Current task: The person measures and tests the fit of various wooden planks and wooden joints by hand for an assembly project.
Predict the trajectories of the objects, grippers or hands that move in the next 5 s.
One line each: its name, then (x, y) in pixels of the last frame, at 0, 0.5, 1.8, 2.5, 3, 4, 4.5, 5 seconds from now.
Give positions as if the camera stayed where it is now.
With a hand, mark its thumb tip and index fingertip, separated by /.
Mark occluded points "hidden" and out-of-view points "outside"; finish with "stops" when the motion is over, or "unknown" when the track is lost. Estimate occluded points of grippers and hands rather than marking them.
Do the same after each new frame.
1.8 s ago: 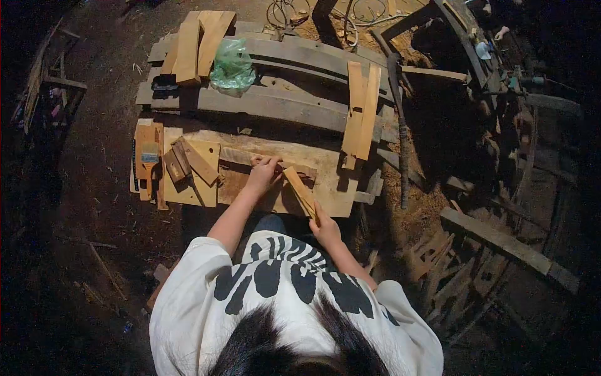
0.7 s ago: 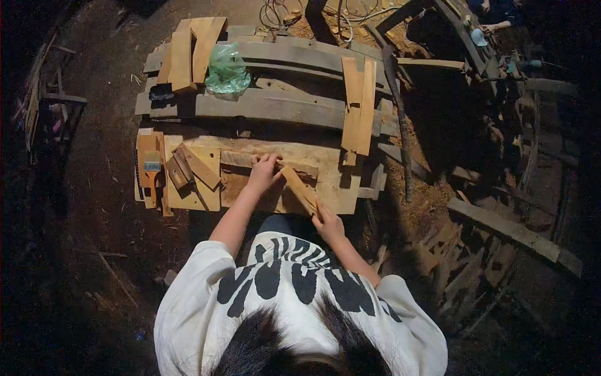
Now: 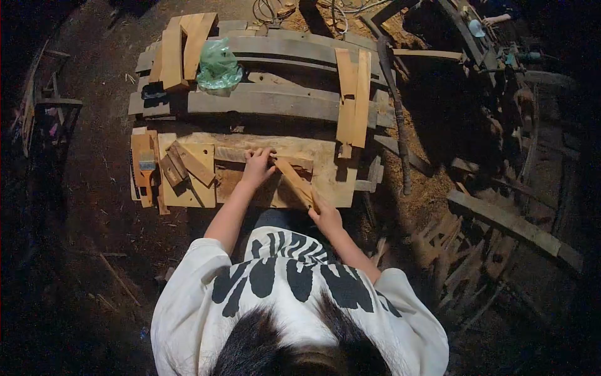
light wooden stick: (295, 182) (302, 184) (334, 190) stops
left hand: (275, 167)/(273, 152) (276, 167)/(273, 152) (218, 69)/(219, 71) (211, 76)/(212, 75) (212, 76)/(214, 74) (217, 72)/(221, 62) (214, 67)/(215, 61) (272, 149)/(267, 141)
right hand: (313, 210)/(316, 188) (313, 213)/(317, 192) (336, 209)/(347, 191) unknown

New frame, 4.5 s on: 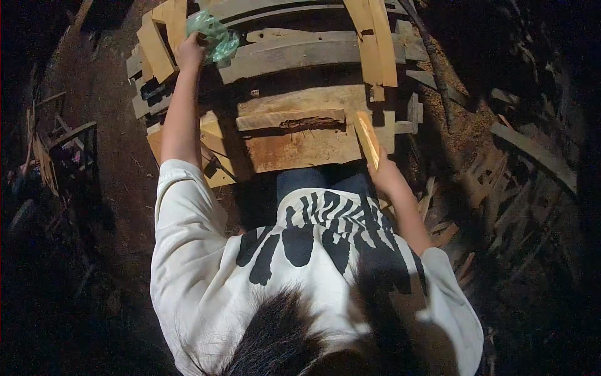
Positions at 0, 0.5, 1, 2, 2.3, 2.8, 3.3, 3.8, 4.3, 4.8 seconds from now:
light wooden stick: (369, 144) (369, 143) (368, 145) (342, 144) (338, 143) (333, 143) (334, 140) (339, 141) (371, 145) (378, 143)
left hand: (204, 42)/(202, 35) (290, 108)/(281, 101) (316, 130)/(313, 113) (312, 124)/(309, 110) (311, 128)/(308, 109) (307, 129)/(306, 110) (309, 124)/(306, 106) (309, 125)/(307, 104) (289, 163)/(282, 155) (291, 140)/(286, 137)
right hand: (371, 164)/(383, 146) (371, 165)/(383, 145) (368, 167)/(380, 149) (354, 170)/(358, 148) (351, 168)/(354, 146) (349, 169)/(350, 146) (350, 167)/(352, 144) (353, 165)/(356, 144) (373, 168)/(384, 151) (381, 165)/(391, 146)

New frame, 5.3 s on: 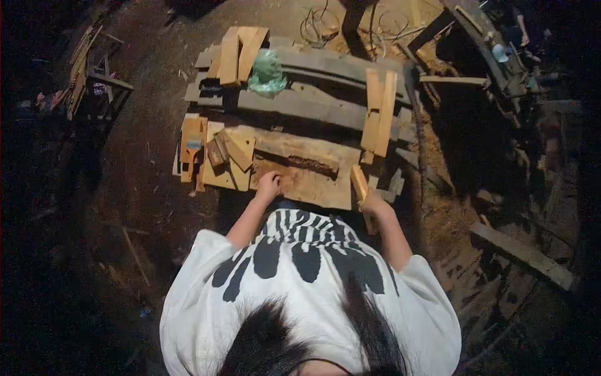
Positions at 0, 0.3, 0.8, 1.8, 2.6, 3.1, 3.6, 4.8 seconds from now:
light wooden stick: (362, 191) (366, 184) (364, 177) (364, 181) (362, 179) stops
left hand: (277, 177)/(278, 174) (279, 188)/(278, 187) (268, 200)/(263, 194) (263, 191)/(260, 188) (266, 191)/(262, 190) (268, 191)/(263, 190) (278, 176)/(275, 175) (284, 155)/(281, 153)
right hand: (358, 200)/(370, 187) (366, 194)/(370, 190) (363, 185)/(369, 193) (362, 190)/(371, 197) (359, 193)/(369, 202) (358, 190)/(368, 196) stops

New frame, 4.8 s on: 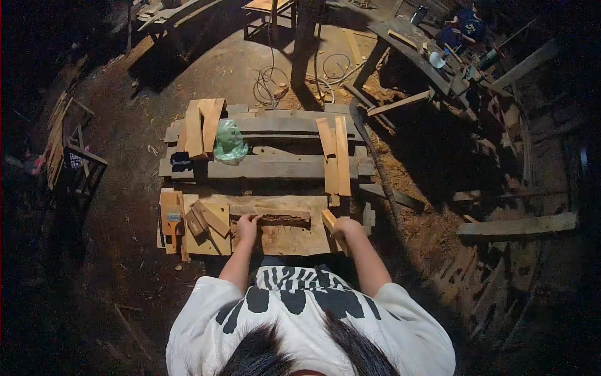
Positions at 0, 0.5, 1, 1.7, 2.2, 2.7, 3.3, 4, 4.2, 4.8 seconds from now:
light wooden stick: (332, 226) (333, 223) (331, 224) (331, 226) (332, 227) (333, 228) (332, 229) (277, 231) stops
right hand: (332, 236)/(340, 232) (337, 239)/(344, 234) (334, 236)/(339, 231) (331, 243)/(340, 234) (332, 240)/(341, 233) (331, 239)/(340, 231) (331, 239)/(340, 228) (291, 251)/(292, 233) stops

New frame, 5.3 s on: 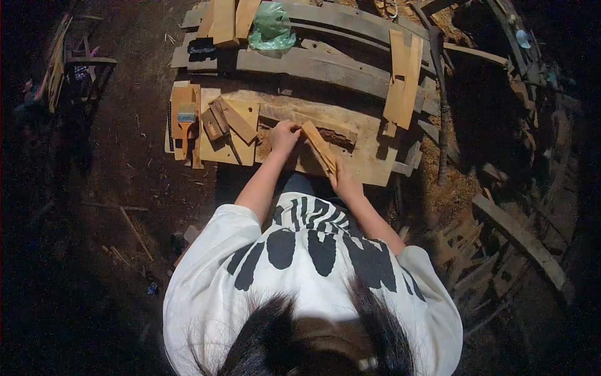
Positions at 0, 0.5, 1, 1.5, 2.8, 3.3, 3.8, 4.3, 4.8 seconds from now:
light wooden stick: (320, 149) (327, 162) (368, 178) (368, 171) (340, 156) (343, 154) (342, 154) (345, 154) (359, 160)
left hand: (301, 130)/(298, 126) (303, 132)/(299, 126) (314, 146)/(320, 140) (321, 144)/(322, 138) (323, 135)/(316, 126) stops
right hand: (332, 175)/(338, 160) (339, 189)/(345, 172) (368, 198)/(378, 187) (366, 192)/(378, 182) (350, 184)/(357, 167) (350, 183)/(359, 167) (352, 182)/(360, 165) (353, 182)/(361, 167) (359, 184)/(371, 173)

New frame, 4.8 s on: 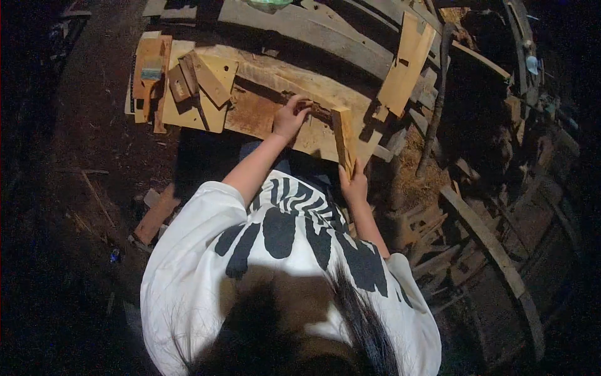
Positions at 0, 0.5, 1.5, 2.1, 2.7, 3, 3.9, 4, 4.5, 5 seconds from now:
light wooden stick: (345, 141) (357, 147) (360, 147) (361, 150) (361, 151) (360, 151) (360, 150) (359, 150) (361, 151) (339, 145)
left hand: (312, 108)/(306, 97) (269, 2)/outside outside outside (319, 149)/(324, 147) (314, 146)/(319, 145) (331, 137)/(332, 132) (333, 132)/(336, 127) (334, 122)/(342, 105) (328, 119)/(338, 102)

